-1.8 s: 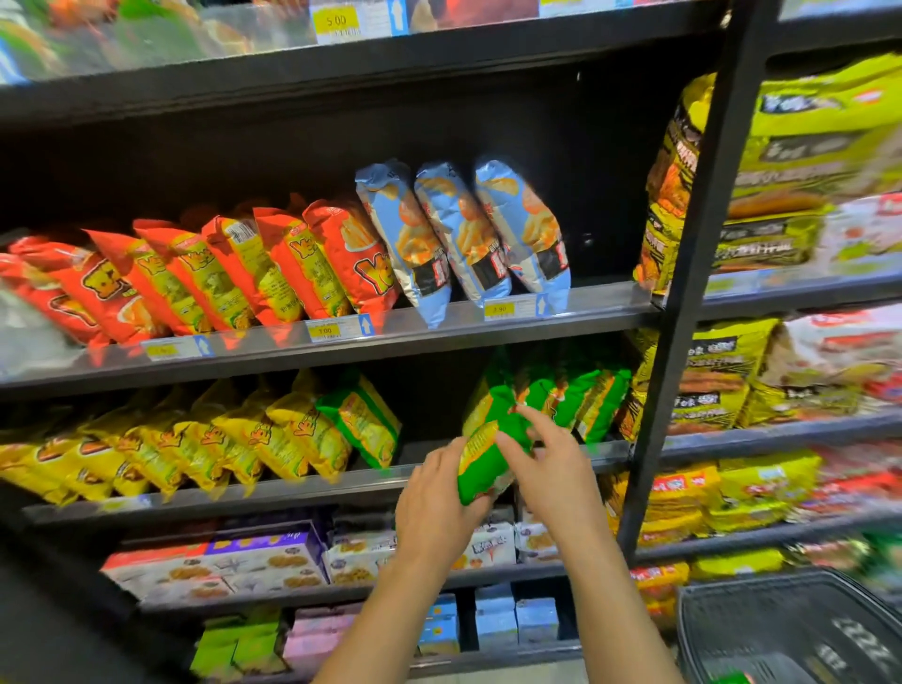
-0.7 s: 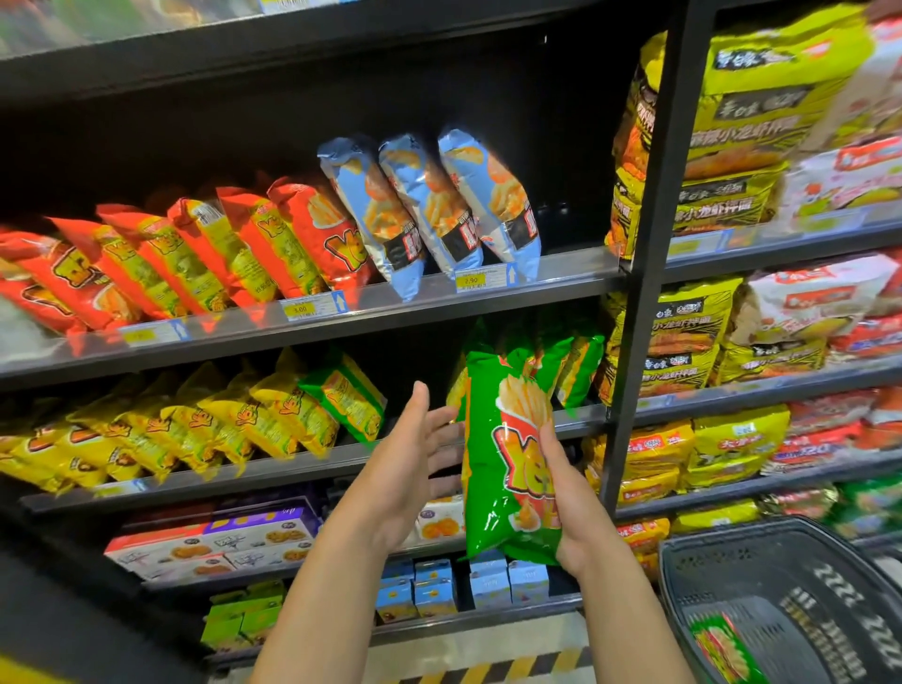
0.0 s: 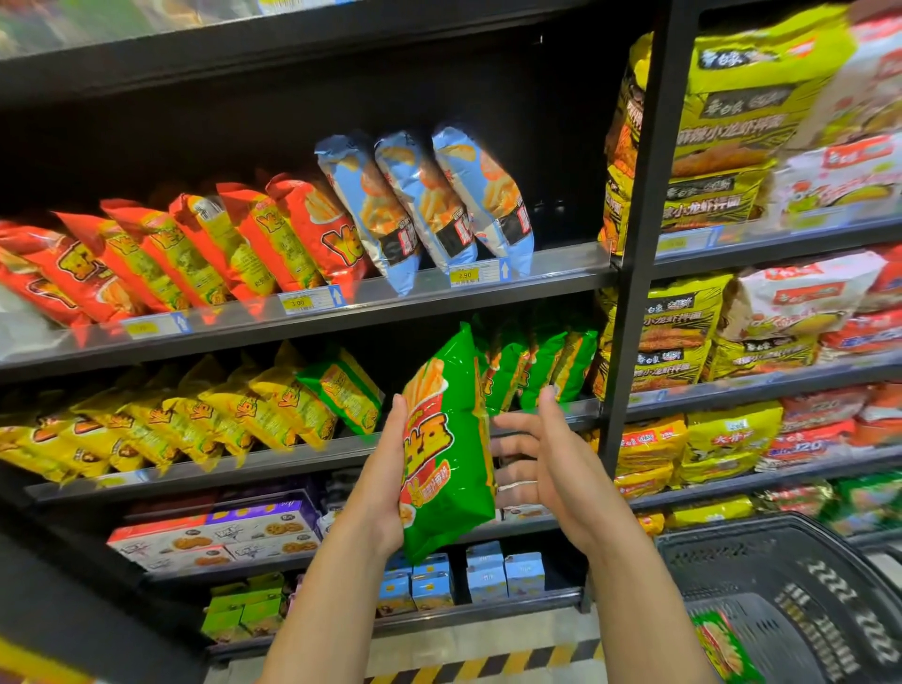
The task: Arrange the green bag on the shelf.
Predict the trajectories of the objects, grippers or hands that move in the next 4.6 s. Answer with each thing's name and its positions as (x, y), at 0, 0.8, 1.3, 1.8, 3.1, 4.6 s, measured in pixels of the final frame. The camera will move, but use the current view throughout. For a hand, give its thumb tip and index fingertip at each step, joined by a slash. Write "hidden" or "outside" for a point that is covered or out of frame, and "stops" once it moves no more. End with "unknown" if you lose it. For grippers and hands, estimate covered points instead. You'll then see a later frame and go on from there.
green snack bag: (447, 444) (497, 437) (486, 457) (482, 473) (461, 433) (386, 365)
green snack bag: (476, 346) (476, 346) (476, 346) (476, 346) (476, 346) (428, 349)
left hand: (407, 397)/(453, 422) (476, 489)/(463, 422) (466, 438)/(459, 419) (455, 419)/(466, 448) (460, 422)/(448, 409) (404, 371)/(376, 379)
right hand: (542, 393)/(489, 423) (505, 490)/(515, 430) (499, 438)/(493, 443) (492, 417)/(481, 451) (486, 422)/(513, 383) (449, 375)/(468, 364)

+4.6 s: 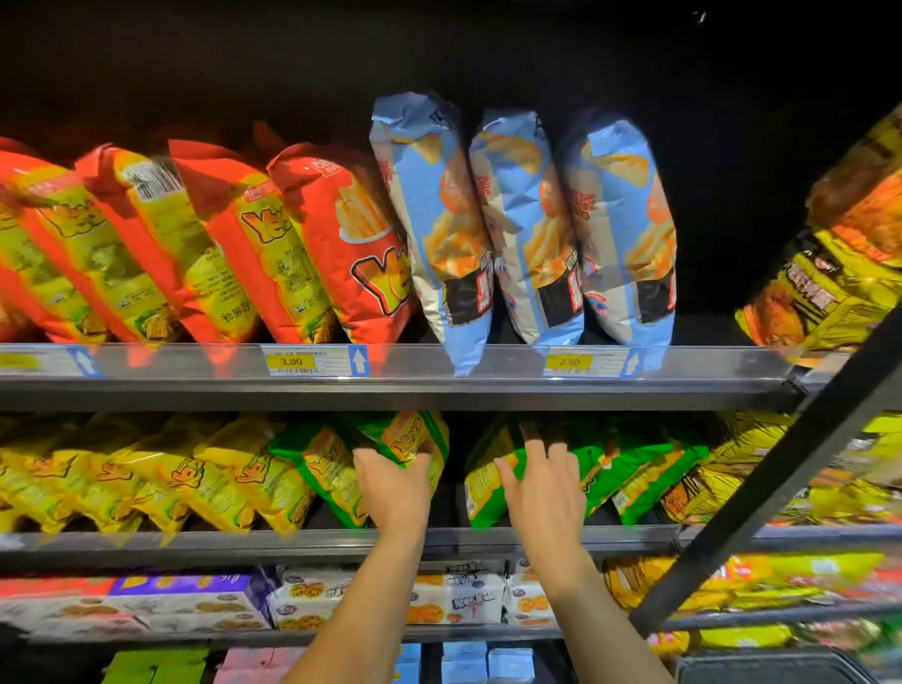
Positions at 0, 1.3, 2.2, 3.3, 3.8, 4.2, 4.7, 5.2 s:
green snack bag: (406, 444) (395, 464) stops
green snack bag: (496, 472) outside outside outside outside outside outside outside
left hand: (428, 452)/(386, 460) (522, 588)/(462, 519) outside outside outside outside outside outside
right hand: (493, 472)/(520, 458) (614, 622)/(615, 582) outside outside outside outside outside outside

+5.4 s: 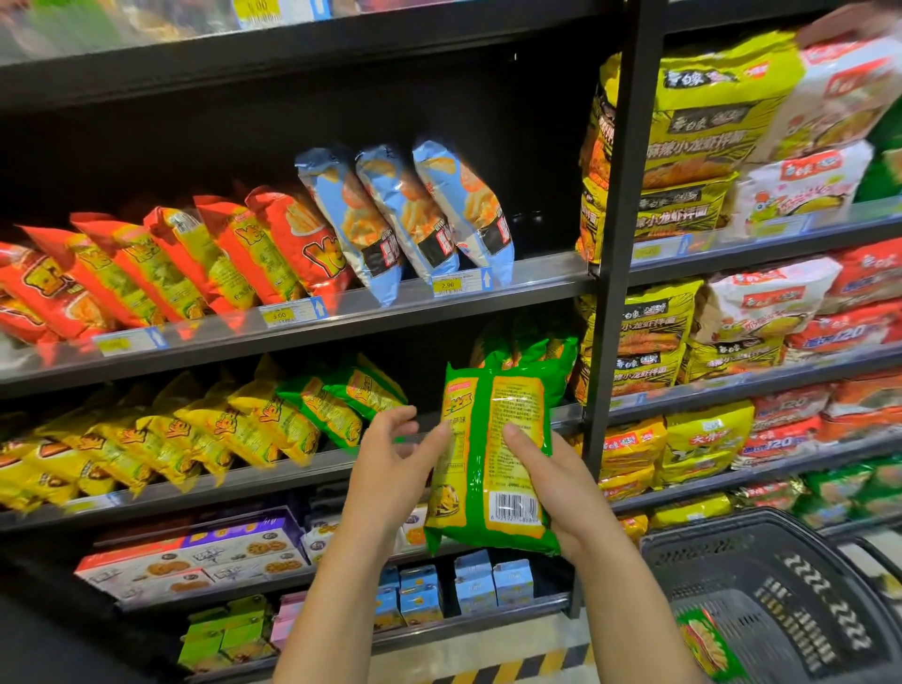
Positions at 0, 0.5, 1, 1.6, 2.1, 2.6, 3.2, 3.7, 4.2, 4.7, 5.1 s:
green snack bag: (498, 454) (450, 436) (454, 432) (458, 432) (399, 399) (415, 380) stops
green snack bag: (493, 348) (493, 348) (493, 348) (493, 348) (493, 348) (473, 368) (478, 364) (497, 378) (534, 425) (573, 432) (583, 436)
left hand: (446, 414)/(424, 399) (481, 426)/(453, 405) (441, 428)/(438, 414) (450, 457)/(437, 426) (415, 407)/(374, 405) (427, 373)/(394, 383) (429, 387)/(385, 399) (460, 372)/(437, 374) (524, 398)/(513, 400) (509, 369)/(540, 396) (514, 362)/(547, 389)
right hand: (504, 427)/(498, 424) (490, 414)/(478, 391) (471, 421)/(492, 400) (468, 443)/(482, 406) (465, 390)/(500, 356) (466, 365)/(494, 355) (487, 361)/(501, 356) (509, 371)/(514, 345) (556, 394)/(554, 359) (588, 392)/(568, 403) (598, 389)/(570, 411)

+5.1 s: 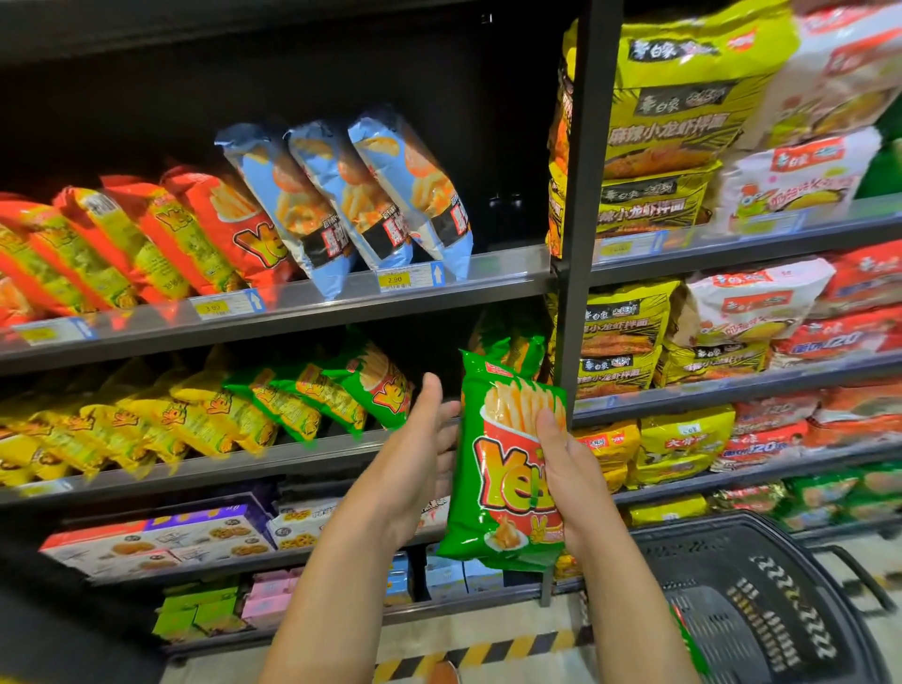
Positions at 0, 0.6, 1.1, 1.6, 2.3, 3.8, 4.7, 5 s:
green snack bag: (509, 463) (479, 451) (503, 444) (539, 439) (521, 484) (493, 437) (461, 414) (421, 396)
left hand: (437, 378)/(480, 404) (438, 400)/(480, 426) (495, 415)/(481, 405) (513, 481)/(511, 418) (505, 431)/(518, 460) (466, 421)/(480, 412) (450, 449)/(442, 405) (431, 415)/(402, 395)
right hand: (533, 410)/(508, 427) (591, 381)/(526, 397) (504, 451)/(522, 409) (547, 469)/(558, 421) (540, 430)/(520, 452) (506, 430)/(505, 406) (467, 435)/(494, 374) (477, 396)/(516, 357)

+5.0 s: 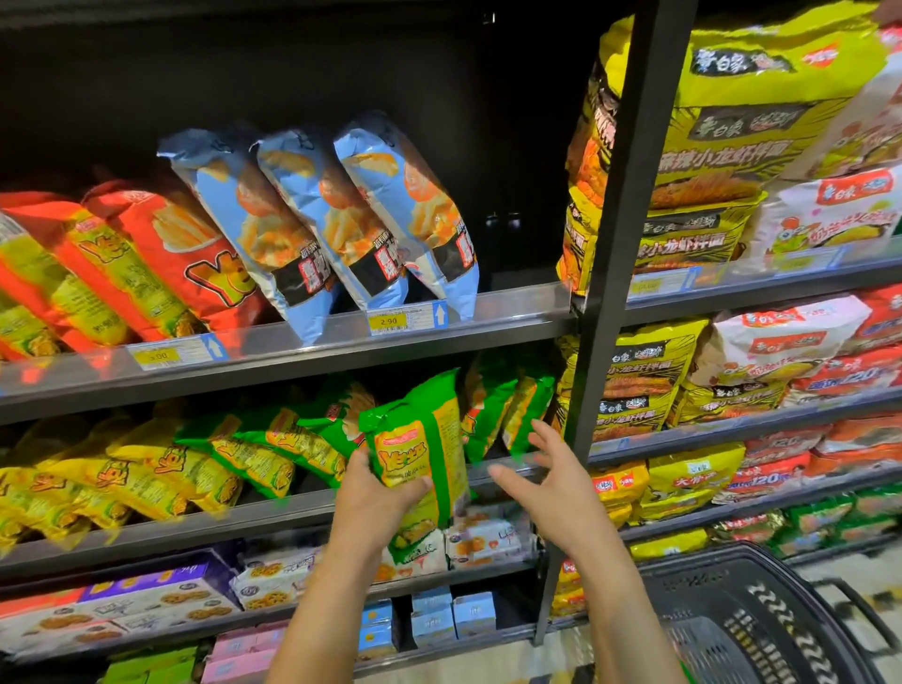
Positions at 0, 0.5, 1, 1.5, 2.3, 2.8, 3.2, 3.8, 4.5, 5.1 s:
green snack bag: (420, 458) (405, 410) (403, 411) (402, 412) (420, 440) stops
green snack bag: (486, 402) (480, 397) (473, 401) (475, 394) (505, 560) (569, 594) (611, 615) (590, 619) (576, 639) (614, 586)
left hand: (432, 481)/(396, 455) (422, 399)/(371, 410) (425, 416)/(389, 427) (422, 423)/(373, 424) (494, 534)/(445, 470) (547, 556)/(513, 525) (522, 534)/(539, 539) (557, 501)/(530, 503) (508, 507)/(527, 512) (558, 620)/(531, 526)
right hand: (490, 464)/(531, 410) (464, 409)/(502, 366) (472, 411)/(492, 393) (490, 396)/(500, 377) (544, 512)/(550, 468) (604, 540)/(608, 474) (619, 554)/(587, 527) (589, 540)/(559, 521) (602, 561)/(553, 536) (602, 609)/(605, 516)

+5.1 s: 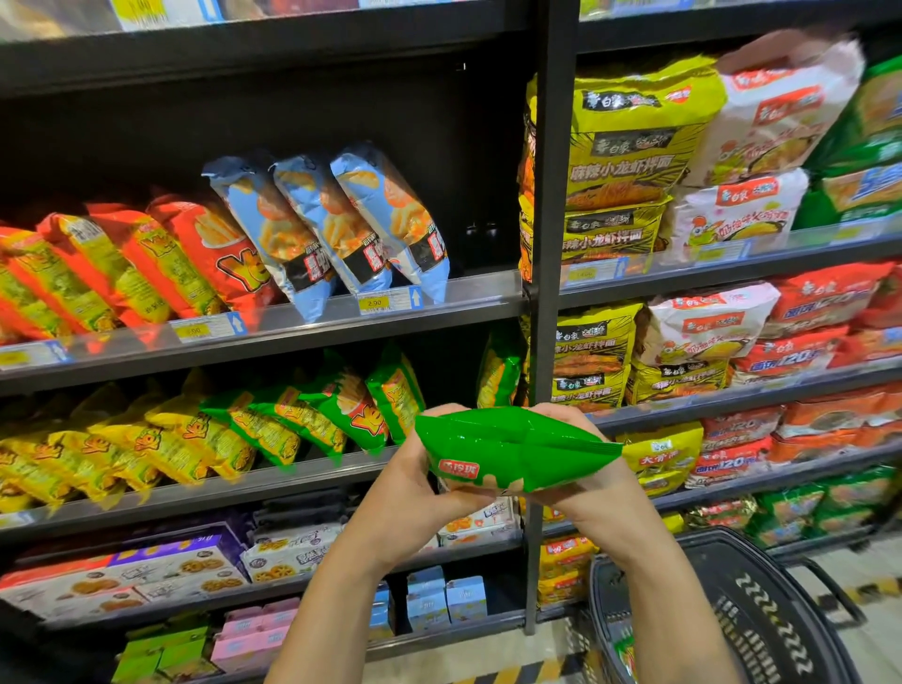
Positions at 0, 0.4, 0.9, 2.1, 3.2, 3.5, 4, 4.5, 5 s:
green snack bag: (510, 451) (492, 447) (479, 485) (454, 442) (485, 433) (476, 424) (425, 410) (431, 377) (439, 381)
left hand: (486, 500)/(472, 440) (472, 503)/(462, 437) (464, 427)/(465, 449) (482, 415)/(463, 403) (487, 461)/(474, 422) (468, 461)/(453, 413) (424, 433)/(413, 408) (442, 386)/(414, 374) (452, 384)/(425, 389)
right hand: (520, 493)/(523, 426) (506, 485)/(517, 433) (499, 427)/(487, 479) (476, 434)/(479, 387) (502, 451)/(516, 412) (498, 445)/(506, 404) (471, 404)/(503, 382) (469, 382)/(519, 362) (471, 376)/(516, 362)

